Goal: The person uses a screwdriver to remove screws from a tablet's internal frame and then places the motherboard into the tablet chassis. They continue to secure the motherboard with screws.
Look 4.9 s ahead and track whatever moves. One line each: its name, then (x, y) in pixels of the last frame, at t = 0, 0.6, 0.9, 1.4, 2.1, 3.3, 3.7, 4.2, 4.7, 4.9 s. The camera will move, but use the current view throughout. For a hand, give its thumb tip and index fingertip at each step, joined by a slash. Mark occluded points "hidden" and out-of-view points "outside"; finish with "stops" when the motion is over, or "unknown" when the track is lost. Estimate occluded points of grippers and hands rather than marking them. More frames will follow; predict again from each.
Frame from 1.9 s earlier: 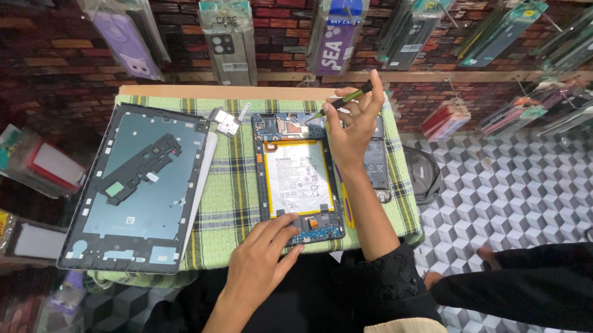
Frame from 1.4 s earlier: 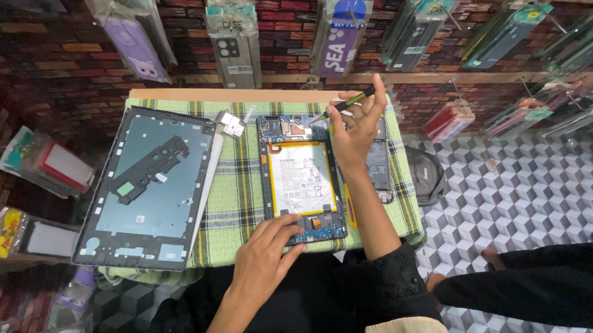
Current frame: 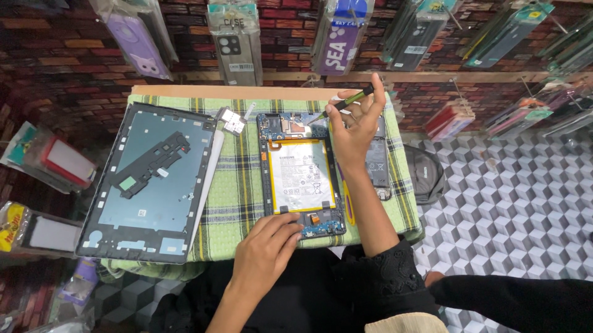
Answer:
left hand: (297, 238)/(297, 230) (295, 237)/(301, 235) (301, 235)/(303, 222) (310, 247)/(308, 228) (307, 252)/(308, 231) (302, 238)/(313, 224) (300, 239)/(314, 224) (312, 235)/(315, 225) (313, 232)/(312, 224) (309, 227)/(312, 224)

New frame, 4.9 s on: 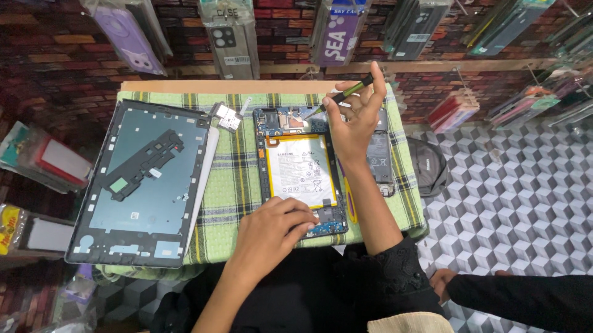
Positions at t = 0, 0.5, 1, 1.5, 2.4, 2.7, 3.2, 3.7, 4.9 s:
left hand: (310, 225)/(313, 222) (316, 238)/(316, 231) (307, 237)/(314, 229) (300, 231)/(312, 223) (299, 231)/(312, 224) (300, 232)/(312, 226) (304, 237)/(313, 225) (298, 229)/(312, 227) (306, 235)/(312, 224)

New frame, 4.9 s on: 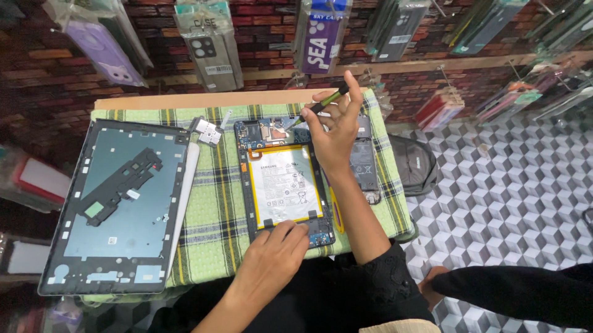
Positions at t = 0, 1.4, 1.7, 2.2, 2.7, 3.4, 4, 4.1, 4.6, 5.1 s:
long black plastic board cover: (120, 186) (120, 186) (120, 186) (120, 186) (120, 186) (133, 188) (135, 182) (139, 181) (220, 212) (293, 240)
left hand: (296, 248)/(301, 237) (295, 235)/(296, 236) (297, 236)/(297, 235) (284, 242)/(295, 236) (136, 218)/(126, 196) (137, 210)/(111, 193) (137, 200)/(112, 201) (134, 198)/(117, 195) (170, 228)/(173, 212) (279, 253)/(280, 243)

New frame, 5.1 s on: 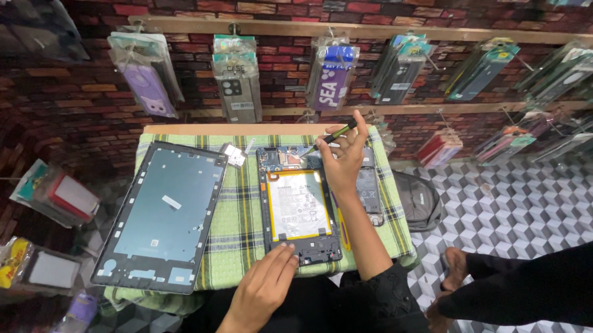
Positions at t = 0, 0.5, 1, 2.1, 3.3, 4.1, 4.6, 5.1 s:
black and green precision screwdriver: (334, 136) (335, 135) (334, 136) (335, 130) (224, 194) (224, 201) (217, 201) (216, 201)
long black plastic board cover: (305, 253) (306, 251) (307, 251) (304, 250) (317, 251) stops
left hand: (290, 268)/(292, 257) (292, 272)/(295, 263) (297, 272)/(295, 261) (308, 260)/(301, 252) (303, 253)/(290, 240) (301, 253)/(289, 244) (302, 257)/(290, 240) (304, 257)/(289, 239)
right hand: (319, 140)/(356, 112) (319, 140)/(357, 110) (318, 139)/(356, 111) (322, 135)/(357, 105) (225, 206)/(230, 177) (224, 211)/(228, 184) (219, 211)/(220, 184) (217, 211)/(217, 186)

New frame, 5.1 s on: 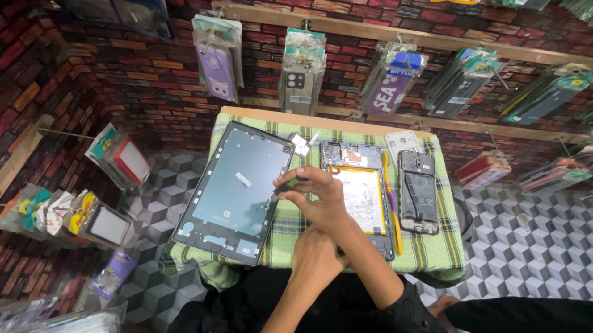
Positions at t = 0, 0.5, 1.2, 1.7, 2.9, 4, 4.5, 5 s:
black and green precision screwdriver: (288, 185) (304, 178) (389, 117) (376, 128) (375, 130) (379, 132) (377, 129) (381, 131)
long black plastic board cover: (375, 247) (376, 247) (361, 246) stops
left hand: (355, 253)/(341, 234) (355, 253)/(343, 236) (360, 254)/(351, 248) stops
right hand: (284, 194)/(296, 170) (299, 186)/(322, 159) (378, 127)/(408, 100) (365, 135)/(387, 111) (371, 134)/(391, 113) (372, 132)/(395, 116) (371, 134)/(394, 112) (367, 136)/(399, 114)

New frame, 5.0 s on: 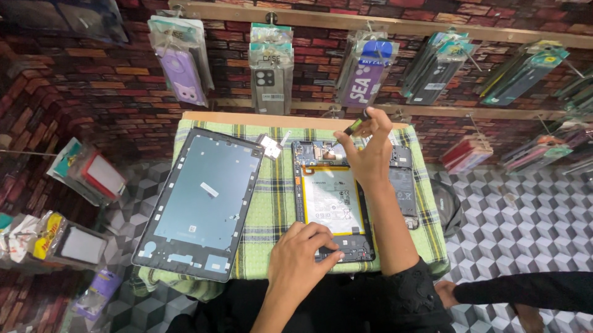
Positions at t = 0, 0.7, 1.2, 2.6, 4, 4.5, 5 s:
left hand: (341, 257)/(332, 251) (341, 259)/(331, 253) (364, 326)/(365, 315) (233, 211)/(232, 210) (215, 207)/(220, 203) (217, 206)/(214, 201) (217, 207)/(218, 204)

